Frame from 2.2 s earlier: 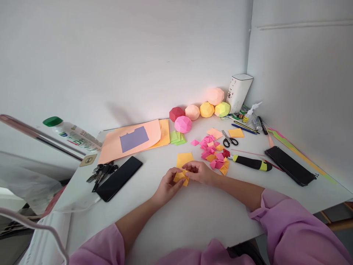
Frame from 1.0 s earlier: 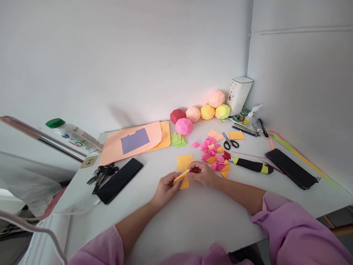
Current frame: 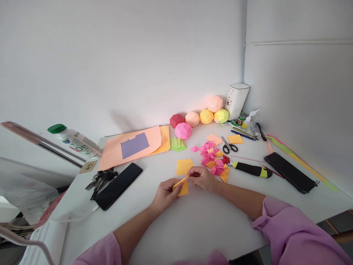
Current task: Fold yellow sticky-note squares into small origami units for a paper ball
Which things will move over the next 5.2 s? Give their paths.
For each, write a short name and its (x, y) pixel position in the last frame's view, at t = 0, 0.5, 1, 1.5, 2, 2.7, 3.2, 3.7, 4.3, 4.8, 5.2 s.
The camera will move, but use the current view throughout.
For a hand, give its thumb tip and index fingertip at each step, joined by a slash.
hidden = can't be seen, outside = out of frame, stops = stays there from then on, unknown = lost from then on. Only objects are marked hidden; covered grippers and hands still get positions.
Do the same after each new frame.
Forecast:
left hand: (182, 185)/(186, 185) (182, 184)/(186, 186) (181, 184)/(186, 183) (183, 185)/(186, 184) (182, 183)/(183, 185) (176, 179)/(179, 187) (178, 182)/(177, 187) (183, 184)/(182, 189) (177, 180)/(178, 182) (177, 178)/(180, 175) (178, 179)/(179, 173)
right hand: (186, 181)/(187, 180) (186, 180)/(189, 179) (188, 174)/(189, 178) (185, 180)/(183, 182) (185, 181)/(184, 184) (185, 180)/(186, 183) (184, 182)/(184, 185) (185, 184)/(184, 186) (186, 176)/(187, 176) (187, 174)/(185, 170) (187, 176)/(184, 171)

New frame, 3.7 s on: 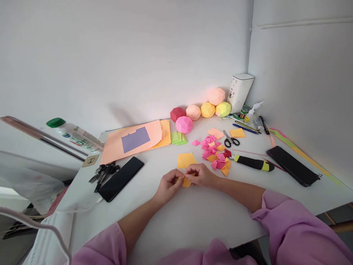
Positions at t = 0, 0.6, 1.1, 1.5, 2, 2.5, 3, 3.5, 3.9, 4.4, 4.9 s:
yellow sticky-note origami piece: (186, 180) (183, 178) (184, 175) (184, 173) (184, 175) (183, 171) (187, 176) (184, 176) stops
left hand: (184, 177)/(183, 182) (179, 173)/(180, 175) (178, 171)/(182, 168) (179, 172)/(181, 166) (183, 175)/(183, 167) (180, 172)/(178, 163) (182, 176)/(180, 170) (180, 177)/(181, 175) (182, 178)/(184, 167) (184, 176)/(187, 169) (184, 176)/(189, 175)
right hand: (186, 177)/(186, 179) (188, 170)/(189, 170) (188, 167)/(186, 163) (188, 169)/(186, 164) (187, 174)/(183, 170) (185, 176)/(184, 168) (187, 175)/(192, 175) (186, 175)/(192, 175) (186, 176)/(191, 176) (187, 171)/(191, 173) (187, 172)/(186, 170)

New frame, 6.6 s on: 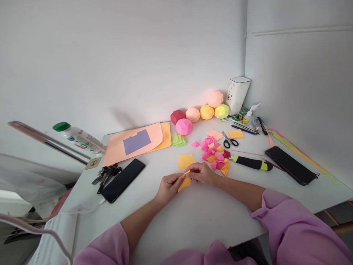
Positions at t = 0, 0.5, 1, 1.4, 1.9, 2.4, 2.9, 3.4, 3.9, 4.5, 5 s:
left hand: (184, 177)/(189, 177) (184, 177)/(189, 179) (184, 178)/(188, 181) (184, 178)/(188, 182) (183, 177)/(186, 182) (184, 177)/(184, 180) (183, 176)/(182, 179) (183, 180)/(182, 182) (183, 179)/(182, 182) (181, 176)/(181, 175) (182, 177)/(183, 172)
right hand: (187, 175)/(185, 173) (186, 175)/(187, 175) (187, 176)/(190, 174) (187, 176)/(191, 174) (190, 166)/(189, 170) (187, 173)/(187, 176) (187, 175)/(186, 178) (187, 178)/(188, 181) (185, 179)/(185, 180) (190, 170)/(192, 172) (186, 174)/(183, 173)

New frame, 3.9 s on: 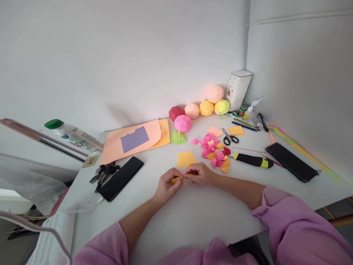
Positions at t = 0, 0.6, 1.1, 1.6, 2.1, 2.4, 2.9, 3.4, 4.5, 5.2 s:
yellow sticky-note origami piece: (178, 179) (185, 173) (186, 175) (186, 175) (186, 176) (185, 176) (185, 176) (186, 175) (187, 179) (184, 177)
left hand: (182, 177)/(182, 180) (180, 174)/(181, 173) (182, 175)/(182, 170) (181, 175)/(183, 170) (180, 175)/(182, 171) (181, 175)/(184, 171) (182, 176)/(184, 170) (182, 175)/(184, 170) (183, 176)/(185, 173) (179, 172)/(179, 177)
right hand: (185, 178)/(185, 178) (189, 168)/(191, 170) (186, 172)/(183, 171) (186, 172)/(184, 173) (185, 174)/(185, 177) (185, 174)/(187, 178) (186, 173)/(188, 178) (185, 174)/(185, 178) (185, 177)/(194, 182) (186, 171)/(190, 180)

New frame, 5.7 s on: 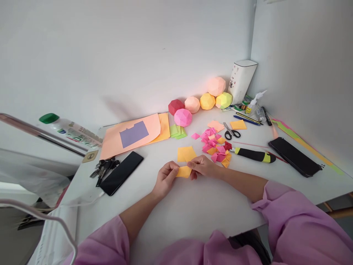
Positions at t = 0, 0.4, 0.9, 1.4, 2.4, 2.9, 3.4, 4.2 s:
yellow sticky-note origami piece: (184, 172) (186, 175) (185, 176) (186, 175) (186, 179) (183, 178) (184, 173) (185, 168)
left hand: (178, 167)/(177, 173) (185, 172)/(186, 174) (183, 171)/(188, 171) (186, 172)/(187, 176) (185, 175)/(186, 179) (183, 172)/(183, 177) (180, 170)/(180, 175) (179, 169)/(179, 171)
right hand: (186, 165)/(193, 175) (186, 163)/(194, 173) (186, 169)/(191, 170) (186, 168)/(191, 170) (188, 174)/(188, 174) (186, 170)/(187, 169) (189, 163)/(192, 166) (191, 159)/(193, 162)

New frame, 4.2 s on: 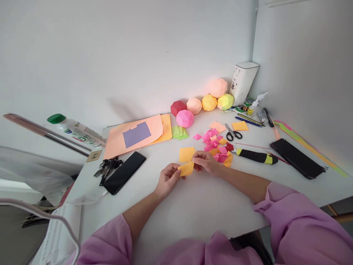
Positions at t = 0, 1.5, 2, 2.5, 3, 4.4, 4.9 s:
left hand: (181, 169)/(181, 171) (180, 168)/(182, 171) (181, 167)/(183, 169) (183, 170)/(182, 164) (183, 170)/(183, 164) (184, 173)/(182, 177) (183, 171)/(183, 174)
right hand: (193, 159)/(195, 162) (194, 156)/(196, 159) (189, 164)/(190, 161) (188, 165)/(188, 164) (188, 167)/(194, 169) (193, 167)/(193, 166) (191, 167)/(193, 171)

